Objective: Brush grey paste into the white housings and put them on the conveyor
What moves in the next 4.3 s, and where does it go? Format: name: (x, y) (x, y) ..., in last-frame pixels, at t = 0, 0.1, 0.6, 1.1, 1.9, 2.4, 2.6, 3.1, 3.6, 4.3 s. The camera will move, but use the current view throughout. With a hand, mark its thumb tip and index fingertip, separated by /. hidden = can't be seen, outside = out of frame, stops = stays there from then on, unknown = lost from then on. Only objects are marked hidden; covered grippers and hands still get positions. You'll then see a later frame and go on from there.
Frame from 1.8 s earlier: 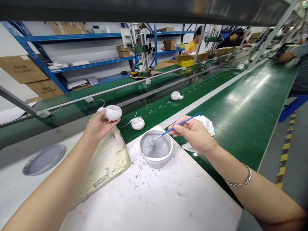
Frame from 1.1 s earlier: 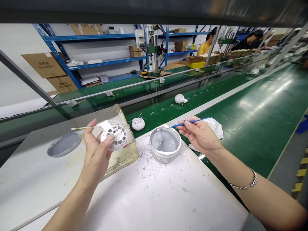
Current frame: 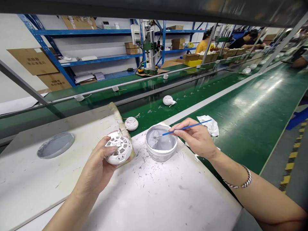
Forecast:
blue paintbrush: (184, 128) (182, 128) (180, 123) (180, 122) (181, 136) (178, 152) (184, 145) (189, 127) (189, 131) (186, 121)
round white housing: (118, 150) (117, 150) (114, 146) (118, 148) (131, 167) (132, 169) (129, 165) hidden hidden hidden
round white housing: (131, 124) (131, 124) (131, 124) (131, 124) (131, 124) (131, 124) (131, 124) (131, 124) (131, 124) (129, 118)
left hand: (118, 145)/(119, 135) (116, 144)/(117, 136) (120, 144)/(98, 126) (117, 145)/(114, 131) (130, 150)/(132, 152) (136, 168)/(131, 154) (132, 168)/(125, 153) unknown
right hand: (174, 131)/(175, 131) (175, 129)/(176, 129) (181, 118)/(182, 122) (182, 119)/(184, 121) (181, 134)/(184, 136) (170, 155)/(173, 153) (179, 146)/(183, 145) (178, 129)/(178, 129) (178, 134)/(176, 134) (182, 120)/(184, 121)

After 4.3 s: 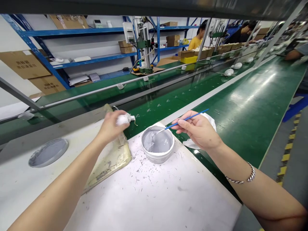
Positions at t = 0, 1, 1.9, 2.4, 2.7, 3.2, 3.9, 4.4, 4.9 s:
blue paintbrush: (182, 121) (179, 120) (173, 159) (194, 179) (189, 179) (187, 196) (175, 199) (187, 177) (195, 124)
round white housing: (123, 121) (119, 165) (124, 176) (120, 174) (134, 194) (138, 188) (132, 194) (41, 160) hidden
left hand: (130, 124)/(128, 114) (122, 165)/(124, 143) (124, 151)/(127, 158) (121, 149)/(125, 155) (131, 165)/(142, 169) (142, 187)/(138, 168) (147, 198)/(130, 173) (76, 161)/(54, 149) unknown
right hand: (178, 121)/(180, 121) (178, 117)/(180, 118) (166, 162)/(168, 161) (178, 180)/(174, 189) (172, 177)/(163, 180) (175, 191)/(158, 182) (179, 219)/(149, 200) (177, 167)/(163, 165) (178, 126)/(172, 122)

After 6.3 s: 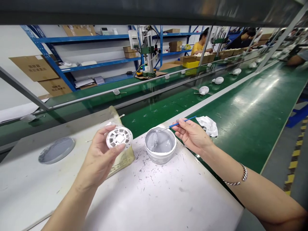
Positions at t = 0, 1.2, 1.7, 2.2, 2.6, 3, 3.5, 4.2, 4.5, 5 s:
blue paintbrush: (176, 124) (162, 129) (158, 141) (187, 190) (198, 172) (199, 149) (180, 186) (179, 189) (179, 189) (183, 191)
round white housing: (119, 139) (136, 170) (134, 171) (131, 169) (130, 170) (136, 180) (148, 197) (147, 177) (148, 178) (149, 191)
left hand: (124, 142)/(115, 127) (133, 146)/(140, 152) (129, 147)/(137, 155) (127, 146)/(134, 154) (127, 146)/(135, 153) (132, 151)/(144, 161) (147, 172)/(156, 177) (151, 180)/(148, 162) (151, 184)/(149, 166) (154, 203)/(154, 181)
right hand: (178, 118)/(179, 122) (167, 119)/(169, 126) (161, 133)/(162, 139) (169, 183)/(154, 196) (177, 175)/(173, 176) (184, 152)/(180, 151) (164, 183)/(155, 184) (181, 198)/(158, 187) (180, 201)/(161, 192) (167, 200)/(156, 196)

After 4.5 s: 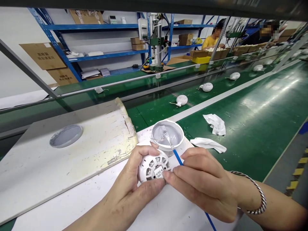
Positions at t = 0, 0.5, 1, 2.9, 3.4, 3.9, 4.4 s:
blue paintbrush: (190, 180) (193, 182) (191, 184) hidden hidden (233, 124) (219, 99)
round white housing: (154, 168) (154, 180) (152, 180) hidden hidden hidden hidden
left hand: (160, 172)/(157, 156) (162, 191)/(163, 170) (157, 177)/(160, 170) (36, 222)/(26, 213) (32, 214)/(14, 209) outside (116, 134)/(114, 131)
right hand: (192, 190)/(169, 181) (176, 189)/(166, 184) (174, 189)/(165, 184) unknown

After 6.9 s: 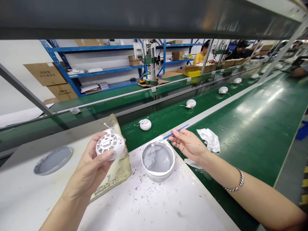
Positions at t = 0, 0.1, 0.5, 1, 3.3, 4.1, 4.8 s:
blue paintbrush: (170, 135) (169, 136) (170, 135) (164, 142) (192, 142) (177, 146) (176, 137)
round white housing: (111, 146) (113, 151) (117, 161) (120, 173) hidden hidden hidden
round white housing: (145, 124) (145, 124) (145, 124) (145, 124) (145, 124) (106, 130) (121, 150)
left hand: (113, 148)/(107, 134) (120, 158)/(107, 139) (129, 163)/(121, 147) (116, 153)/(128, 153) unknown
right hand: (171, 129)/(173, 133) (171, 129)/(173, 134) (172, 130)/(173, 133) (164, 138)/(166, 142) (179, 143)/(174, 140) (168, 149)/(167, 150) (177, 130)/(179, 136)

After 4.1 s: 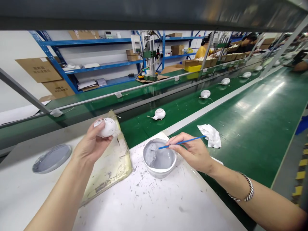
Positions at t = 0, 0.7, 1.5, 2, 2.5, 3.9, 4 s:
blue paintbrush: (179, 143) (178, 133) (171, 130) (171, 143) (175, 170) (183, 144) (182, 146)
round white housing: (105, 127) (122, 148) (121, 164) (122, 166) (126, 166) hidden hidden
left hand: (108, 122)/(105, 119) (137, 157)/(124, 136) (116, 142)/(128, 143) (133, 156)/(133, 144) (140, 166)/(129, 148) unknown
right hand: (171, 146)/(169, 146) (179, 126)/(181, 132) (174, 123)/(176, 129) (161, 143)/(164, 145) (168, 162)/(153, 168) (176, 145)/(171, 143) (175, 147)/(169, 146)

